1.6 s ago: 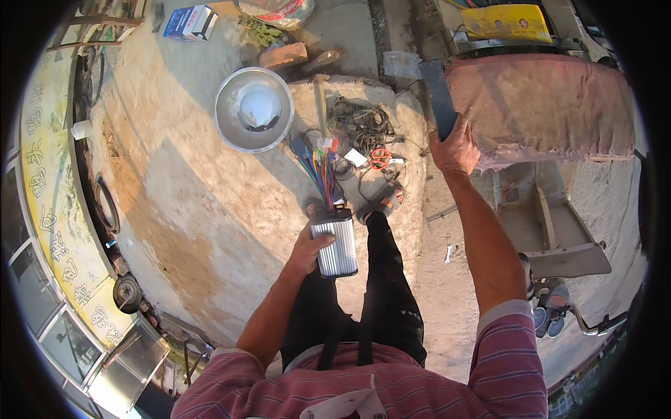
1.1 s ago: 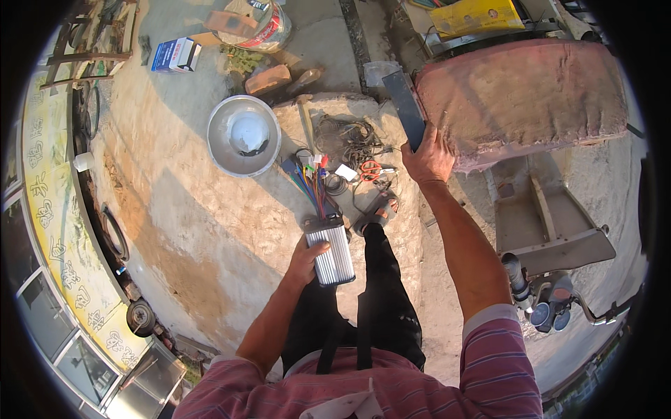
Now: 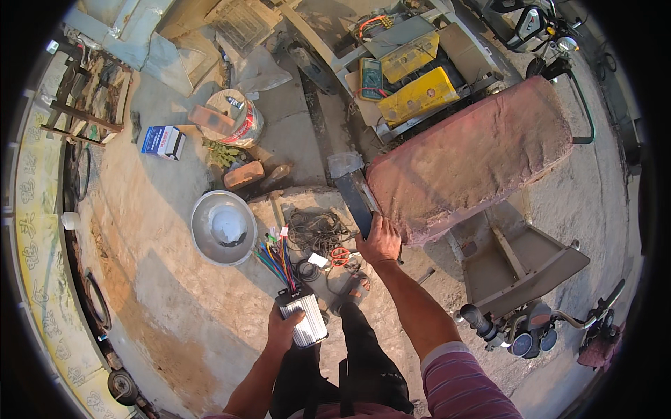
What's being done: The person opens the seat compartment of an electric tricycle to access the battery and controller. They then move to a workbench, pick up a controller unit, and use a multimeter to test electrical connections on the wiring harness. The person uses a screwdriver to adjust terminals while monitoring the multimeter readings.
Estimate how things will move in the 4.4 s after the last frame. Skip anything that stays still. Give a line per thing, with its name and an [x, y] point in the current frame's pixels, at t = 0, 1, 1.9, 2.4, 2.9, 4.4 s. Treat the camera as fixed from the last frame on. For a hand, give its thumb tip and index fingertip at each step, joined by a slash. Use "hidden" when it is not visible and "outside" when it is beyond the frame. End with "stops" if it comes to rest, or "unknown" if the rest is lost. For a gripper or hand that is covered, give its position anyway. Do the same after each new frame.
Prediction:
silver finned controller with colored wires: [303, 318] [296, 344] [266, 353] [277, 351] [290, 331] [350, 114]
left hand: [301, 313]/[296, 298] [293, 337]/[295, 320] [258, 345]/[261, 332] [270, 345]/[271, 330] [277, 327]/[286, 308] [349, 102]/[351, 98]
right hand: [361, 234]/[376, 215] [355, 232]/[370, 216] [368, 226]/[386, 208] [368, 228]/[384, 208] [358, 232]/[374, 214] [505, 115]/[526, 121]

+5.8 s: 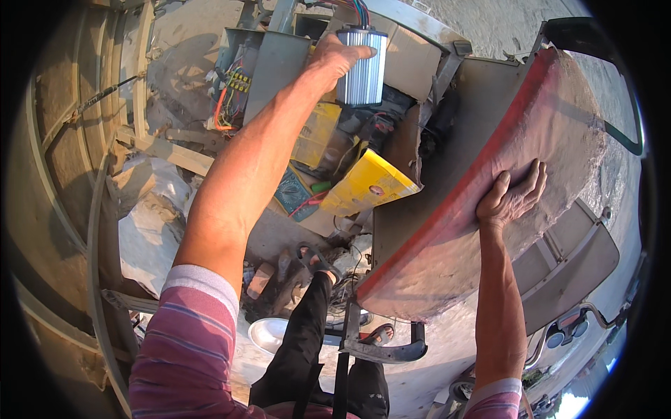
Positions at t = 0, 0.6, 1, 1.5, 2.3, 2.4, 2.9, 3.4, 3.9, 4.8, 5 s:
silver finned controller with colored wires: [361, 68] [363, 83] [360, 89] stops
yellow and green multimeter: [294, 194] [294, 194] [294, 194] [286, 187] [282, 216] [282, 218] [330, 227] [348, 196] [347, 203] [276, 301] [276, 288]
red test lead with probe: [315, 199] [315, 199] [315, 199] [315, 199] [318, 215] [319, 216] [361, 231] hidden hidden [337, 254] [337, 252]
yellow cardboard flap: [369, 184] [369, 184] [369, 184] [369, 184] [369, 194] [368, 196] [393, 191] [396, 174] [394, 186] [379, 195] [379, 195]
left hand: [371, 55]/[351, 45] [368, 71]/[340, 40] [329, 90]/[302, 63] [298, 190]/[284, 185] [282, 221]/[284, 208] [280, 221]/[285, 207] [329, 235]/[328, 219] [339, 212]/[333, 190] [346, 215]/[340, 194] [254, 316]/[300, 276] [260, 301]/[295, 262]

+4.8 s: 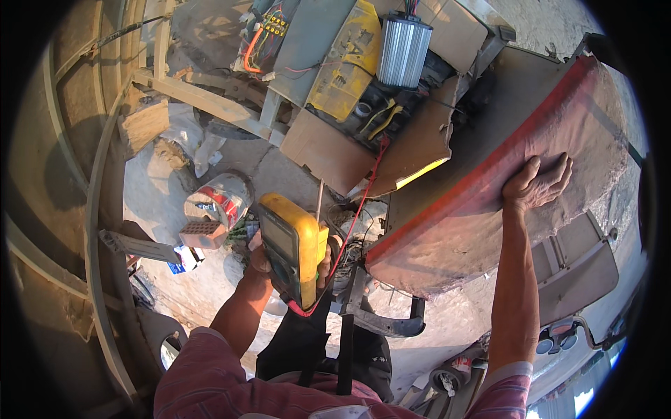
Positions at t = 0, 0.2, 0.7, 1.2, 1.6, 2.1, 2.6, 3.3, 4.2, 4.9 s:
yellow and green multimeter: [292, 248] [294, 234] [215, 206] [201, 204] [204, 193] [198, 202] [219, 179] [351, 144] [402, 107] [464, 75]
red test lead with probe: [361, 207] [360, 207] [313, 198] [297, 184] [301, 192] [294, 212] [311, 205] [362, 207] [375, 169] [443, 135]
left hand: [263, 265]/[318, 226] [271, 249]/[313, 213] [201, 221]/[218, 189] [200, 216]/[196, 194] [198, 207]/[204, 181] [218, 220]/[198, 182] [233, 190]/[219, 159] [328, 168]/[333, 129] [380, 118]/[375, 103] [446, 86]/[440, 69]
right hand: [535, 154]/[567, 155] [535, 154]/[568, 154] [535, 154]/[569, 153] [538, 151]/[569, 151] [537, 149]/[569, 151] [533, 147]/[564, 146] [526, 151]/[560, 150] [524, 155]/[557, 155] [517, 159]/[546, 157] [521, 158]/[552, 157]

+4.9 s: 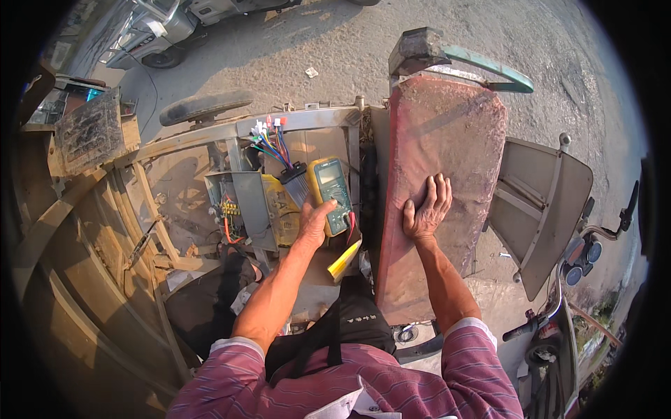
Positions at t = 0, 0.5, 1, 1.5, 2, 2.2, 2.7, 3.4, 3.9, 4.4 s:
yellow and green multimeter: [331, 195] [239, 253] [262, 252] [258, 248] [254, 251] [253, 254] [258, 264] [286, 275] [296, 286] [268, 269]
red test lead with probe: [352, 227] [297, 268] [299, 258] [328, 279] [312, 258] [311, 257] [326, 222] [328, 301] [329, 286] [330, 268]
left hand: [332, 203]/[328, 188] [228, 273]/[245, 239] [253, 265]/[261, 245] [250, 264]/[254, 241] [245, 266]/[249, 243] [245, 272]/[246, 243] [250, 286]/[252, 256] [277, 294]/[283, 266] [288, 304]/[299, 274] [261, 283]/[268, 259]
right hand: [409, 200]/[432, 178] [415, 201]/[430, 178] [324, 294]/[335, 283] [335, 280]/[336, 277] [311, 275]/[305, 267] [307, 292]/[301, 273] [343, 235]/[334, 229] [331, 265]/[333, 258] [348, 251]/[347, 251] [344, 262]/[340, 265]

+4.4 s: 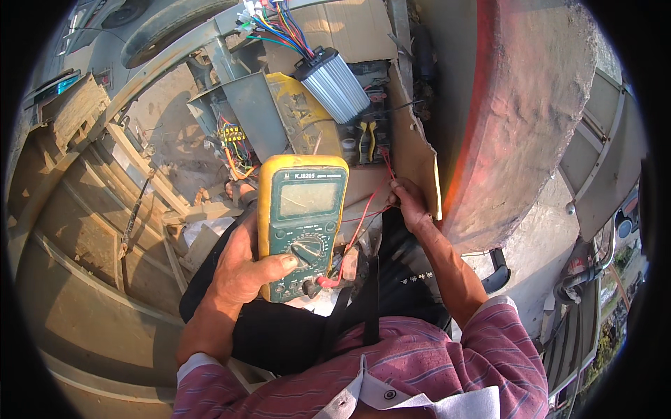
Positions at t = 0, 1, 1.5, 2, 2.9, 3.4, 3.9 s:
yellow and green multimeter: [301, 226] [308, 240] [292, 238] [293, 236] [245, 256] [246, 257] [281, 280]
left hand: [293, 260]/[296, 205] [296, 282]/[297, 220] [283, 280]/[282, 220] [285, 285]/[282, 217] [229, 312]/[219, 254] [227, 318]/[229, 246] [254, 334]/[253, 259]
right hand: [393, 182]/[388, 185] [384, 163]/[382, 166] [405, 186]/[401, 187] [413, 187]/[409, 186] [396, 177]/[383, 181] [391, 210]/[378, 212] [375, 193]/[362, 189]

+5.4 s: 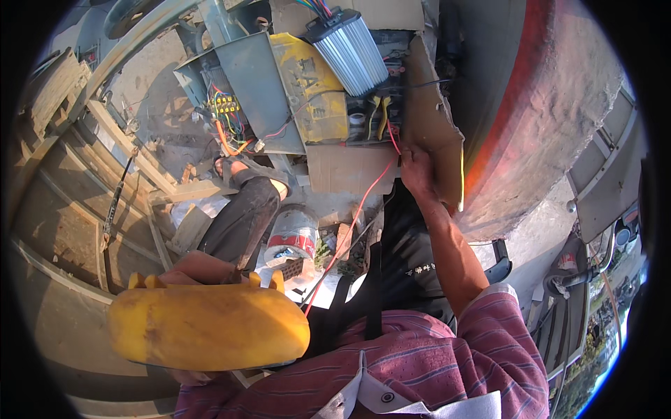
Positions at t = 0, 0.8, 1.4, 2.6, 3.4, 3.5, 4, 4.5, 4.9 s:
yellow and green multimeter: [210, 326] [237, 294] [253, 295] [270, 304] [278, 305] [280, 307] stops
red test lead with probe: [386, 170] [379, 190] [461, 170] [397, 157] [392, 167] [393, 167] [389, 134] [344, 134] [394, 143]
yellow-handled pliers: [379, 113] [379, 113] [379, 113] [379, 113] [377, 128] [377, 129] [363, 140] [324, 123] [332, 124]
left hand: [200, 303]/[217, 268] [198, 315]/[212, 265] [220, 324]/[226, 259] [249, 356]/[249, 272] [262, 356]/[241, 283] [267, 350]/[240, 284] [262, 345]/[238, 291] [260, 353]/[238, 266] [271, 345]/[242, 286]
right hand: [406, 149]/[401, 146] [411, 145]/[405, 150] [517, 139]/[503, 134] [395, 134]/[395, 129] [387, 137]/[389, 142] [389, 130]/[393, 134] [366, 132]/[375, 131] [326, 132]/[332, 116] [376, 139]/[379, 142]

